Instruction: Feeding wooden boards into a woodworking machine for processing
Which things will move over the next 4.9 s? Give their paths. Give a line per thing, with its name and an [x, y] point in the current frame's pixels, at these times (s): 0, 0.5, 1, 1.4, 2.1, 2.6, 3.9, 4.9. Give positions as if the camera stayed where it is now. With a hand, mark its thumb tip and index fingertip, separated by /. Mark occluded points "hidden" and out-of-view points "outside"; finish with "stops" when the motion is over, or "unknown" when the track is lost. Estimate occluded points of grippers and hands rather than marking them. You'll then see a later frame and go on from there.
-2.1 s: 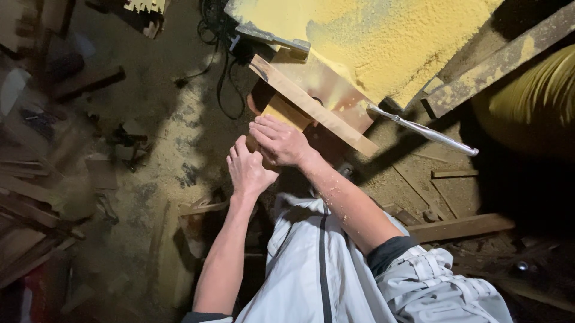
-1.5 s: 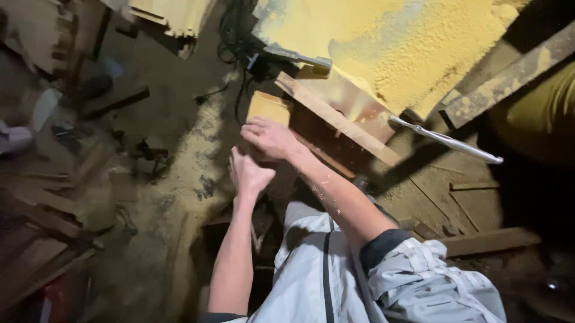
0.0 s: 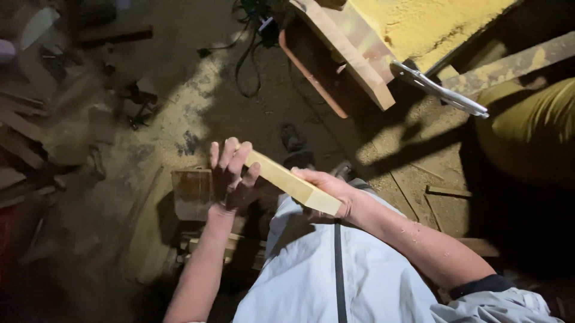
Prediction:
grooved wooden board: [289, 182] [330, 146] [341, 115] [336, 104] [329, 97] [327, 95] [324, 90] [320, 86]
left hand: [259, 168]/[261, 161] [316, 178]/[309, 133] [331, 154]/[311, 134] [328, 144]/[307, 124] [321, 140]/[303, 115] [319, 138]/[301, 114] [315, 133]/[297, 110] [313, 130]/[295, 106]
right hand: [294, 176]/[291, 190] [353, 165]/[348, 180] [321, 128]/[315, 110] [314, 117]/[309, 103] [307, 112]/[302, 96] [305, 111]/[301, 94] [302, 105]/[297, 89] [299, 101]/[294, 86]

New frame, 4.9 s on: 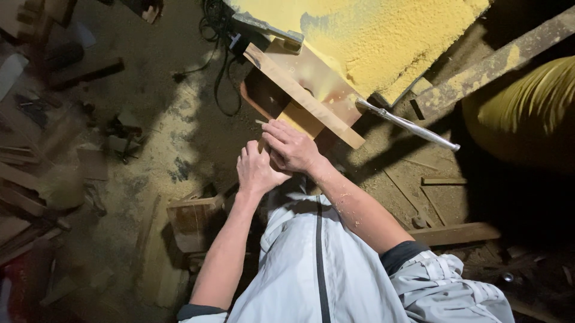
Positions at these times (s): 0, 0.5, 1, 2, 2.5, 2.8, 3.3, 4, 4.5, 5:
grooved wooden board: [290, 129] [289, 127] [286, 124] [282, 120] [278, 119] [278, 118] [276, 116] [274, 114] stops
left hand: [290, 172]/[268, 152] [289, 170]/[266, 151] [286, 168]/[264, 150] [282, 165]/[260, 145] [279, 162]/[257, 141] [278, 161]/[256, 141] [275, 160]/[255, 141] [274, 159]/[253, 138] stops
right hand: [271, 148]/[263, 136] [270, 148]/[261, 134] [269, 145]/[259, 132] [262, 140]/[253, 128] [263, 139]/[252, 126] [261, 138]/[252, 125] [259, 136]/[248, 124] [256, 136]/[246, 122] [254, 134]/[245, 121] [253, 133]/[243, 119]

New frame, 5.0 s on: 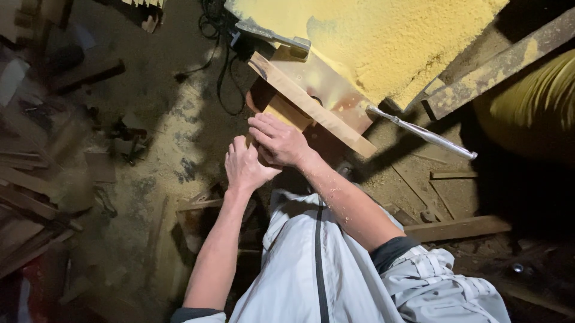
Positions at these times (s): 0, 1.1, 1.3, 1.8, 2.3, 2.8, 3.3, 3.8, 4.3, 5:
grooved wooden board: [278, 122] [251, 113] [215, 182] [260, 255] [276, 319] outside [285, 319] [295, 234] [326, 167] [313, 152]
left hand: [280, 166]/[257, 148] [253, 161]/[237, 146] [220, 186]/[204, 171] [223, 259]/[218, 247] outside/[277, 280] outside/[272, 313] outside/[272, 302] [293, 268]/[280, 233] [315, 198]/[302, 182] [311, 191]/[294, 174]
right hand: [260, 143]/[250, 131] [229, 133]/[222, 123] [212, 216]/[208, 209] [261, 281]/[265, 280] [295, 322]/[307, 306] [308, 318]/[316, 303] [315, 311]/[318, 299] [336, 236]/[334, 233] [306, 188]/[297, 174] [296, 171]/[285, 159]

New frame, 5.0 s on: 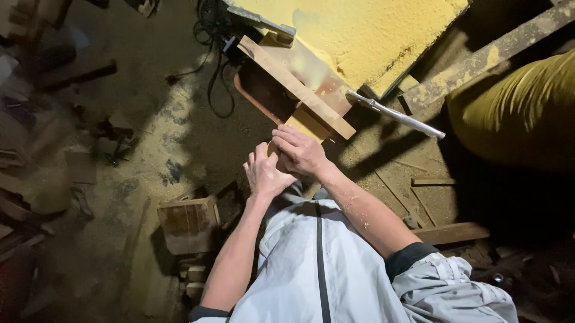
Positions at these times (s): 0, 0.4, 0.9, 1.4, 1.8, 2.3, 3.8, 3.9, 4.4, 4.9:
grooved wooden board: [299, 135] [286, 121] [266, 102] [248, 88] [235, 76] [80, 72] outside outside outside outside
left hand: [296, 173]/[280, 157] [288, 167]/[273, 148] [277, 158]/[261, 136] [268, 150]/[252, 130] [261, 144]/[244, 125] [188, 138]/[175, 122] outside/[23, 42] [13, 39]/[2, 11] outside outside
right hand: [282, 153]/[272, 140] [273, 144]/[263, 133] [261, 134]/[250, 122] [251, 126]/[240, 112] [243, 120]/[233, 106] [149, 152]/[141, 142] outside outside outside outside

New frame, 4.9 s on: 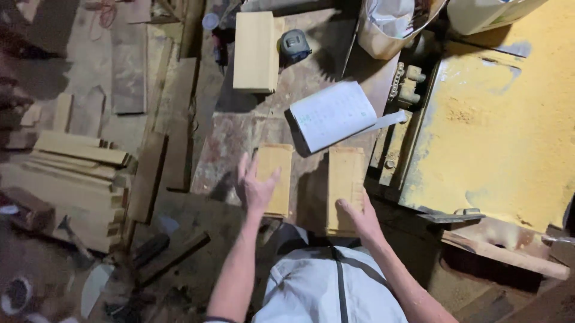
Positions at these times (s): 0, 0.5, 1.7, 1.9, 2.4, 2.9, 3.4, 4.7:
grooved wooden board: [273, 180] [243, 133] stops
stack of grooved wooden boards: [345, 190] [343, 195] [283, 188] [282, 186] [264, 182] stops
stack of plain wooden boards: [255, 51] [260, 58] [230, 108] [230, 106] [229, 109] [225, 108] [190, 130] [345, 229]
left hand: [278, 170]/[258, 154] [264, 62]/[234, 46] [228, 113]/[219, 110] [232, 98]/[224, 95] [224, 95]/[221, 95] [218, 96]/[215, 104] [182, 159]/[171, 145] outside
right hand: [334, 200]/[355, 186] [339, 204]/[346, 196] [275, 198]/[301, 182] [273, 197]/[298, 181] [257, 155]/[281, 142] [201, 78]/[224, 97] [219, 158]/[239, 113] outside

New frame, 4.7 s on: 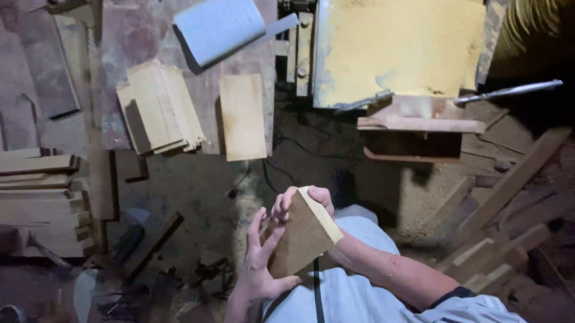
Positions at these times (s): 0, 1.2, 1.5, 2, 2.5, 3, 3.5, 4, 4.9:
plain wooden board: [301, 233] [464, 170] [457, 162] [447, 157] [432, 155] [428, 156] [429, 155] [426, 155] [422, 156]
left hand: [303, 277]/[284, 227] [462, 191]/[454, 191] [461, 185]/[451, 184] [456, 183]/[442, 182] [446, 186]/[427, 183] [442, 186]/[426, 183] [441, 186]/[426, 182] [440, 185]/[425, 182] [435, 184]/[418, 181]
right hand: [308, 192]/[286, 210] [461, 191]/[449, 180] [453, 182]/[438, 172] [443, 178]/[429, 171] [433, 179]/[418, 171] [426, 180]/[412, 172] [429, 180]/[414, 171] [425, 181]/[409, 172] [421, 180]/[408, 171]

